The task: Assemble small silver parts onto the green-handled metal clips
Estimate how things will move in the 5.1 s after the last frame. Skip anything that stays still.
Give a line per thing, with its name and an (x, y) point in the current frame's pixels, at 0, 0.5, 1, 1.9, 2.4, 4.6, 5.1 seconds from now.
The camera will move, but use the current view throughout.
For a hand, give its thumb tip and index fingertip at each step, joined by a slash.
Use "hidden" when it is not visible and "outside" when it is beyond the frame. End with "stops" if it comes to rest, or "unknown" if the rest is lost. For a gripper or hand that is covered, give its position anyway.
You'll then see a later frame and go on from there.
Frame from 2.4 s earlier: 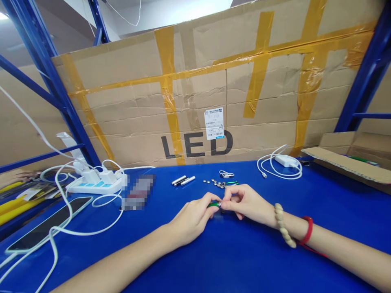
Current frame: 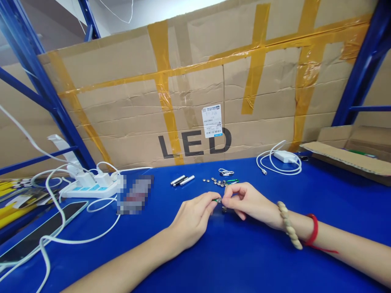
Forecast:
green-handled metal clip: (216, 200) (217, 201) (220, 210) (216, 205) (218, 205) hidden hidden
small silver metal part: (222, 203) (223, 203) (224, 211) (224, 207) (224, 205) hidden hidden
left hand: (214, 203)/(222, 202) (216, 204)/(221, 203) (219, 211)/(224, 213) (217, 206)/(225, 204) (218, 208)/(226, 204) unknown
right hand: (217, 206)/(227, 205) (219, 204)/(227, 205) (222, 214)/(227, 211) (217, 207)/(228, 213) (218, 207)/(232, 213) unknown

